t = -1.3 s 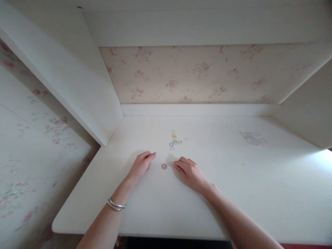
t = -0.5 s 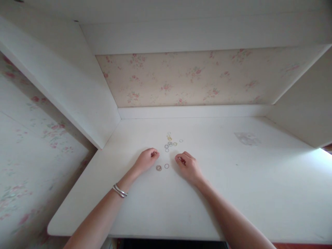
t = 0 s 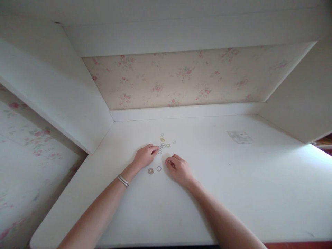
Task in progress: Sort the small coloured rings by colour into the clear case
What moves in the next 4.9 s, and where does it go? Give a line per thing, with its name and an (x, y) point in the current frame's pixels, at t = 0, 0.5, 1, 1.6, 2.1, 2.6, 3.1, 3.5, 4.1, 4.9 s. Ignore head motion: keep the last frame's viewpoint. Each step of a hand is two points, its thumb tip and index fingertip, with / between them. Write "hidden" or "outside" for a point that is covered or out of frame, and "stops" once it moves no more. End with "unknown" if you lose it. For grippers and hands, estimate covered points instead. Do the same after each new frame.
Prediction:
blue ring: (159, 147) (157, 152) (153, 156) (160, 169) (160, 170) (159, 171) (159, 171) (159, 171) (159, 171) hidden
blue ring: (160, 152) (160, 152) (160, 152) (160, 152) (160, 152) (160, 152) (160, 152) (160, 152) (162, 155) (157, 171)
left hand: (158, 151)/(160, 150) (155, 153)/(156, 155) (152, 157)/(153, 160) (159, 170)/(159, 172) (159, 171)/(160, 174) (157, 171)/(158, 165) (143, 159)/(146, 159) (145, 161)/(148, 162) stops
right hand: (168, 162)/(166, 164) (168, 163)/(166, 164) (167, 161)/(165, 163) (168, 162)/(165, 164) (167, 162)/(165, 164) (167, 163)/(164, 165) (159, 173)/(158, 170) (159, 171)/(157, 167) (164, 160)/(161, 158) (159, 172)/(157, 173)

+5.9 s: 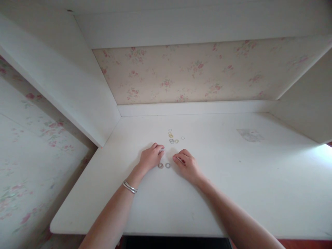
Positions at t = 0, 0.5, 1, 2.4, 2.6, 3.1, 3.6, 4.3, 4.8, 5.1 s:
blue ring: (163, 148) (164, 158) (169, 165) stops
pink ring: (172, 140) (172, 140) (172, 140) (172, 141) (172, 142) (160, 165) stops
left hand: (163, 152)/(164, 149) (162, 158)/(163, 161) (168, 165)/(170, 167) (152, 150)/(154, 151) (152, 151)/(154, 152) (152, 151)/(154, 151) (152, 151)/(154, 151) (166, 147)/(168, 147) (171, 142)/(171, 144) (167, 145)/(168, 147)
right hand: (175, 158)/(173, 159) (176, 157)/(174, 159) (176, 157)/(174, 159) (173, 142)/(172, 145) (173, 144)/(172, 145) (163, 167)/(159, 167) (163, 168)/(159, 168) (187, 152)/(184, 154) stops

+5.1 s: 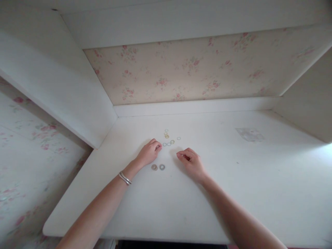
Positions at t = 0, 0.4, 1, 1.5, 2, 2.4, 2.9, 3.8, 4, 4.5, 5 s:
blue ring: (164, 145) (165, 144) (162, 161) (163, 167) (162, 167) (162, 167) (162, 167) hidden hidden hidden hidden
blue ring: (169, 144) (169, 144) (169, 144) (169, 144) (169, 144) (169, 143) (170, 145) (162, 166) stops
left hand: (161, 147)/(162, 148) (165, 146)/(165, 146) (161, 161)/(162, 163) (162, 168)/(162, 170) (147, 151)/(148, 152) stops
right hand: (179, 154)/(177, 156) (178, 154)/(176, 156) (178, 155)/(176, 157) (177, 155)/(175, 157) (172, 152)/(169, 149) (168, 149)/(167, 151) (167, 149)/(167, 151) (162, 169)/(160, 168) (161, 170)/(160, 168) (160, 170)/(159, 171) (162, 169)/(161, 168)

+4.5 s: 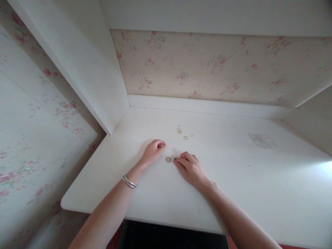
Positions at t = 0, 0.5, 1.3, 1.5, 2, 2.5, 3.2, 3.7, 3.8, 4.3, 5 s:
green ring: (185, 138) (185, 138) (186, 137) (186, 138) (189, 146) (186, 155) (183, 161) stops
green ring: (192, 135) (192, 135) (192, 135) (192, 135) (192, 135) (192, 135) (192, 135) (192, 145) (189, 154) (183, 160) (184, 161)
left hand: (165, 145)/(166, 146) (165, 145)/(166, 145) (164, 145)/(165, 145) (164, 144)/(165, 145) (164, 144)/(165, 145) (165, 144)/(166, 145) (165, 144)/(165, 145) (166, 144)/(166, 146) (166, 145)/(167, 146) (165, 145)/(166, 146) (174, 136)/(175, 136)
right hand: (178, 163)/(175, 163) (181, 161)/(178, 160) (187, 137)/(187, 139) (189, 137)/(188, 139) (191, 147)/(189, 149) (188, 154)/(186, 157) (196, 138)/(193, 137) (195, 147)/(192, 149) (192, 155)/(189, 156) (188, 163)/(184, 164) (193, 158)/(187, 155)

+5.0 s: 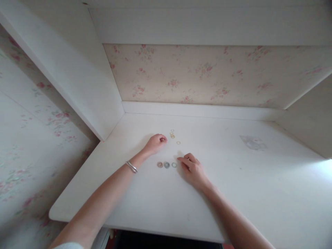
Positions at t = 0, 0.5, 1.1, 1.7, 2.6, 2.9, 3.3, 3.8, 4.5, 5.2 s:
green ring: (172, 131) (173, 131) (167, 133) (175, 166) stops
yellow ring: (178, 142) (178, 142) (178, 142) (178, 142) (178, 142) (179, 143) (180, 149) (180, 165) stops
left hand: (165, 140)/(167, 140) (170, 131)/(173, 131) (167, 133)/(167, 136) (175, 165)/(175, 168) (153, 147)/(153, 148) (155, 152)/(156, 154) (155, 153)/(156, 154) (155, 153)/(156, 154) (161, 145)/(162, 146) (169, 135)/(168, 136)
right hand: (183, 163)/(177, 160) (185, 166)/(175, 162) (186, 163)/(179, 160) (188, 159)/(182, 157) (183, 152)/(180, 146) (180, 145)/(179, 146) (181, 151)/(179, 151) (183, 166)/(181, 166) (193, 157)/(189, 157) (194, 155)/(190, 155)

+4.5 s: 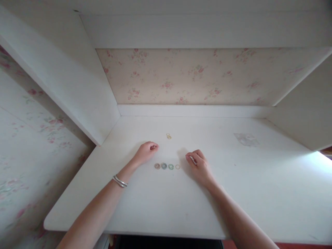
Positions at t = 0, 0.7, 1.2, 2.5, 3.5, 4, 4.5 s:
yellow ring: (168, 136) (165, 136) (159, 139) (178, 167) (178, 167) (178, 167) hidden
yellow ring: (169, 137) (169, 137) (169, 137) (169, 137) (170, 139) (178, 158) (177, 166)
left hand: (158, 147)/(159, 147) (165, 136)/(165, 137) (158, 140)/(159, 143) (175, 157)/(174, 159) (150, 151)/(152, 152) stops
right hand: (189, 157)/(186, 157) (189, 155)/(186, 155) (190, 155)/(186, 155) (190, 155)/(186, 155) (171, 140)/(170, 141) (180, 160)/(177, 159) (183, 169)/(176, 167)

